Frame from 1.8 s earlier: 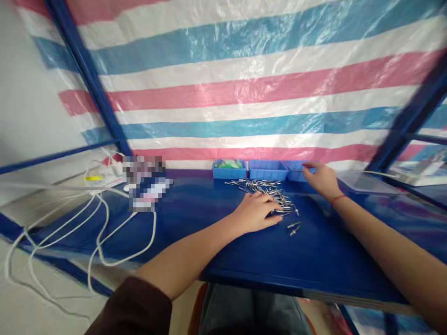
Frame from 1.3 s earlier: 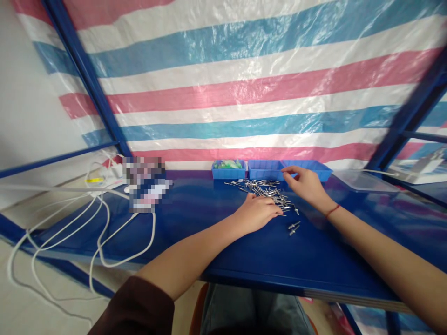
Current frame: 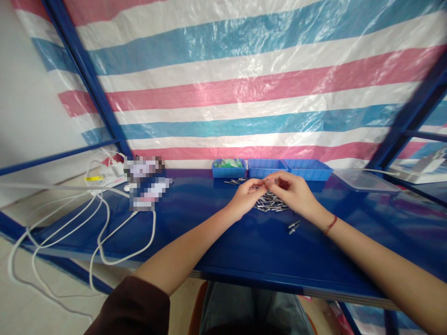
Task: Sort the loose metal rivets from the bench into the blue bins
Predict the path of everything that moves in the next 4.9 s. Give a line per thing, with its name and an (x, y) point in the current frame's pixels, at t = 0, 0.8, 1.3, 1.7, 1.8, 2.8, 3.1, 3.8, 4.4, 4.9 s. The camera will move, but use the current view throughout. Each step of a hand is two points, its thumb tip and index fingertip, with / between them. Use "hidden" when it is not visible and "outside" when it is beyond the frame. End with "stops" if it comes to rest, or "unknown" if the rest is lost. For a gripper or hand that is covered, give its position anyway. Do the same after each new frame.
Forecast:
silver metal rivet: (265, 181) (301, 165) hidden hidden hidden hidden hidden hidden hidden hidden
silver metal rivet: hidden hidden hidden (259, 184) (260, 183) (263, 181) (290, 167) hidden hidden hidden
silver metal rivet: hidden hidden hidden (260, 220) (260, 220) (260, 220) (260, 220) (260, 198) (260, 181) (263, 183)
left hand: (268, 187)/(269, 185) (274, 213)/(271, 208) (269, 204)/(266, 205) (258, 186)/(258, 189) (258, 184)/(258, 186) (263, 184)/(263, 187) (268, 198)/(267, 184) (265, 207)/(263, 210) (257, 179)/(256, 182) (266, 189)/(266, 192)
right hand: (266, 182)/(264, 183) (306, 166)/(305, 172) (285, 166)/(282, 170) (264, 187)/(260, 188) (262, 189)/(260, 194) (265, 181)/(268, 181) (290, 165)/(292, 166) (293, 172)/(291, 168) (263, 186)/(262, 189) (263, 184)/(264, 184)

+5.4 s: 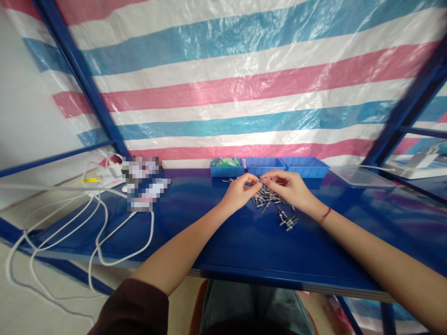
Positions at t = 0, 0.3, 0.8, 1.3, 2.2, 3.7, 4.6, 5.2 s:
left hand: (262, 184)/(259, 184) (262, 182)/(258, 183) (291, 233)/(296, 221) (277, 211)/(275, 212) (263, 186)/(266, 185) (278, 212)/(274, 211) (259, 183)/(262, 188) (260, 184)/(258, 183)

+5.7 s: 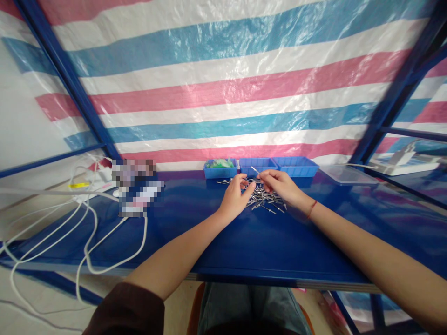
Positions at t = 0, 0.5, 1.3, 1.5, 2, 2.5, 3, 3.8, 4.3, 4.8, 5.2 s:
left hand: (254, 185)/(250, 179) (266, 209)/(266, 207) (248, 182)/(251, 185) (249, 184)/(252, 186) (253, 185)/(254, 187) (257, 189)/(258, 189) (251, 180)/(249, 180) (265, 211)/(261, 204) (254, 196)/(256, 200) (250, 184)/(253, 186) (256, 185)/(259, 188)
right hand: (261, 175)/(260, 180) (295, 161)/(293, 165) (258, 181)/(254, 180) (253, 182)/(251, 182) (253, 180)/(253, 180) (252, 183)/(250, 183) (253, 182)/(250, 181) (291, 162)/(288, 164) (268, 175)/(266, 178) (253, 181)/(251, 180) (253, 180)/(254, 182)

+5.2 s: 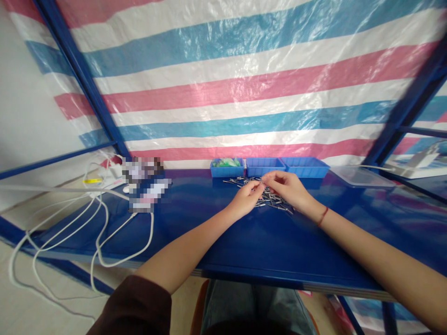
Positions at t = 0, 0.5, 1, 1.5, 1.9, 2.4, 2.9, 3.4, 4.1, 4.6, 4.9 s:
silver metal rivet: hidden hidden hidden hidden (259, 182) (263, 183) (258, 180) (307, 159) hidden hidden hidden
left hand: (264, 185)/(267, 188) (261, 183)/(262, 182) (273, 209)/(270, 203) (267, 200)/(266, 204) (258, 180)/(258, 182) (264, 186)/(265, 186) (259, 181)/(255, 180) (272, 207)/(271, 197) (260, 187)/(262, 189) (259, 180)/(258, 181) (258, 178)/(255, 176)
right hand: (261, 179)/(262, 181) (265, 181)/(262, 183) (305, 165)/(303, 168) (299, 166)/(299, 164) (260, 189)/(259, 193) (262, 181)/(263, 184) (262, 180)/(259, 182) (304, 160)/(302, 164) (269, 179)/(265, 181) (260, 182)/(259, 182) (258, 184)/(259, 184)

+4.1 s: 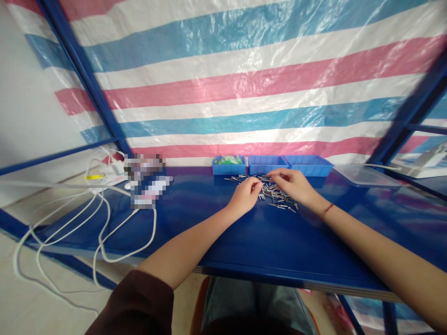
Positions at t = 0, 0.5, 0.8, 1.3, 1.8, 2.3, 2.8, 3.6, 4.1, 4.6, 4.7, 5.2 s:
silver metal rivet: hidden (262, 177) (260, 177) (260, 175) (299, 157) hidden hidden hidden hidden hidden hidden hidden
left hand: (262, 185)/(264, 187) (261, 177)/(261, 179) (261, 175)/(257, 174) (258, 174)/(258, 173) (265, 189)/(265, 184) (267, 200)/(267, 201) (260, 195)/(264, 195) (258, 181)/(261, 180) (264, 182)/(266, 182) (265, 183)/(268, 183) (266, 184)/(268, 183) (264, 182)/(258, 175)
right hand: (272, 177)/(268, 179) (263, 179)/(262, 179) (261, 181)/(261, 181) (264, 177)/(264, 178) (297, 160)/(297, 159) (300, 165)/(300, 159) (271, 180)/(267, 177) (262, 178)/(260, 180) (262, 178)/(261, 177) (262, 178)/(261, 179) (262, 180)/(260, 179) (269, 177)/(265, 179)

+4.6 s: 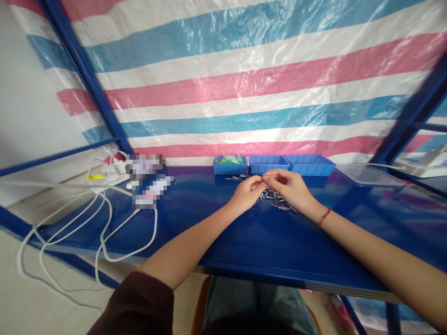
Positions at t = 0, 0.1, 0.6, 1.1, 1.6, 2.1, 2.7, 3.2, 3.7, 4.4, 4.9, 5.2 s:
silver metal rivet: hidden hidden hidden hidden hidden (263, 182) (264, 177) (313, 156) hidden hidden hidden hidden
left hand: (266, 183)/(269, 182) (267, 183)/(269, 182) (265, 182)/(259, 175) (268, 200)/(267, 197) (265, 196)/(261, 197) (261, 183)/(261, 182) (262, 177)/(263, 177) (270, 197)/(267, 194) (268, 200)/(267, 197) stops
right hand: (263, 178)/(262, 179) (263, 179)/(261, 179) (270, 176)/(266, 179) (313, 162)/(311, 164) (291, 168)/(290, 170) (264, 186)/(263, 188) (265, 181)/(264, 183) (313, 158)/(312, 157) (315, 164)/(313, 159) (307, 167)/(308, 160) stops

